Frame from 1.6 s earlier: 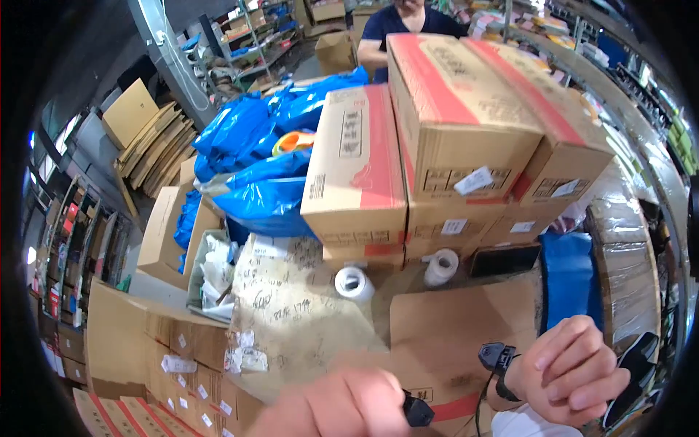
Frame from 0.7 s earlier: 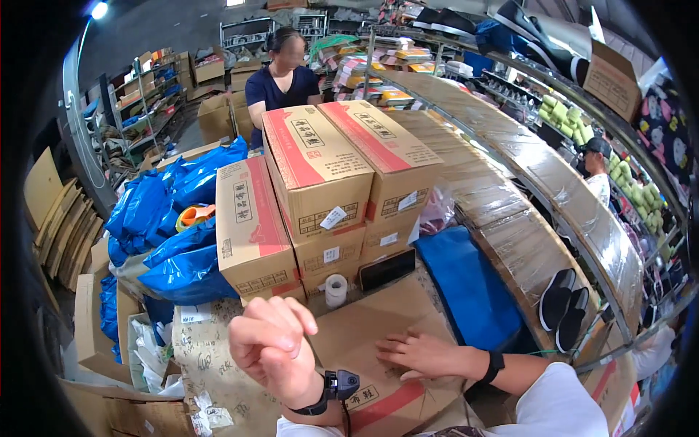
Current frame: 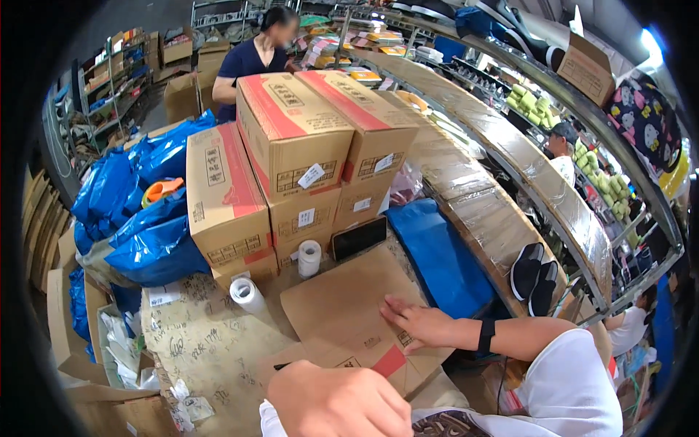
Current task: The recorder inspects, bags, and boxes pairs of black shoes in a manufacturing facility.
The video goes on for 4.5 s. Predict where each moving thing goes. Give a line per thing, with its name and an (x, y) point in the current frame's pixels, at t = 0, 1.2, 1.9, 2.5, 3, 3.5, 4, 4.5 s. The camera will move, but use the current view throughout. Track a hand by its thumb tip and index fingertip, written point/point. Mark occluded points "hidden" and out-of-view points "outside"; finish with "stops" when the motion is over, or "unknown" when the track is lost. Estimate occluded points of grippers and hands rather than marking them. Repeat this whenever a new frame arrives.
left hand: outside (473, 334)/(500, 310) outside outside/(517, 403) outside/(532, 375) (443, 431)/(507, 378) (457, 421)/(498, 379) (454, 426)/(497, 385)
right hand: (409, 353)/(386, 310) (461, 356)/(445, 336) (546, 231)/(553, 200) (549, 229)/(555, 200) stops

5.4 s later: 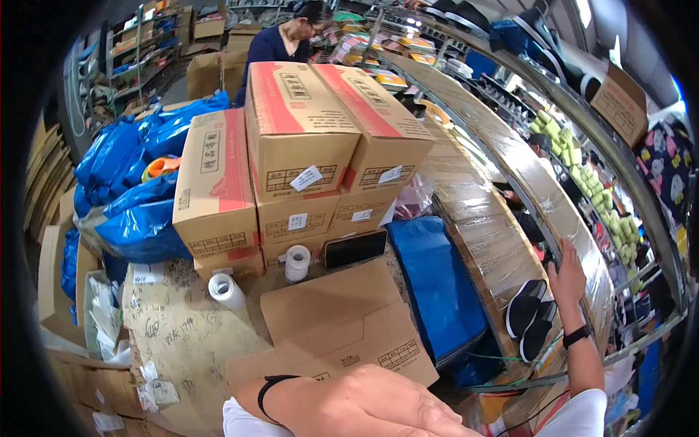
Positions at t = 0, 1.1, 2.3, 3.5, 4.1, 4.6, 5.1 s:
brown cardboard shoe box with red stripe: (344, 350) (344, 350) (349, 394) (333, 389) (334, 388) (335, 389) (405, 396)
left hand: outside outside/(358, 419) (263, 424)/(262, 406) (267, 426)/(263, 404) (273, 429)/(267, 408) outside/(257, 425) outside
right hand: (555, 265)/(567, 239) (548, 257)/(558, 237) (413, 352)/(399, 343) (406, 376)/(386, 352) (403, 372)/(397, 358) (404, 364)/(395, 360) (447, 356)/(451, 361)

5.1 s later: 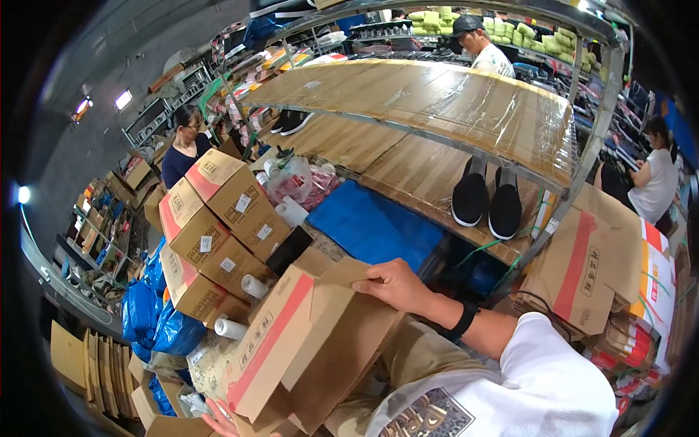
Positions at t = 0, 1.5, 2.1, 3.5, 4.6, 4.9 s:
brown cardboard shoe box with red stripe: (295, 333) (315, 347) (307, 367) (260, 364) stops
black slip-on shoe with white sole edge: (471, 192) (471, 192) (471, 192) (393, 311) (296, 342) (277, 340)
black slip-on shoe with white sole edge: (505, 203) (505, 203) (505, 203) (429, 252) (346, 291) (300, 356)
left hand: (262, 426)/(207, 416) (266, 386)/(231, 369) (270, 384)/(239, 354) (365, 368)/(356, 345) (286, 368)/(281, 349) (264, 414)/(250, 400)
right hand: (354, 289)/(373, 291) (324, 254)/(312, 239) (324, 309)/(301, 290) (396, 286)/(382, 272) (341, 293)/(322, 280) (326, 321)/(317, 316)

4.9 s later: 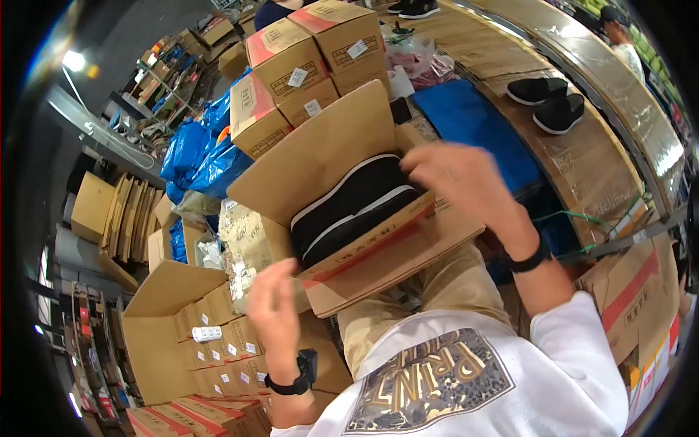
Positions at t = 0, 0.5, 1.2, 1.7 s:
brown cardboard shoe box with red stripe: (344, 219) (351, 219) (382, 205) (439, 212)
left hand: (291, 282)/(283, 261) (287, 239)/(261, 219) (332, 254)/(324, 197) (322, 259)/(322, 223)
right hand: (416, 198)/(407, 189) (400, 157)/(394, 127) (413, 212)/(393, 178) (423, 198)/(410, 179)

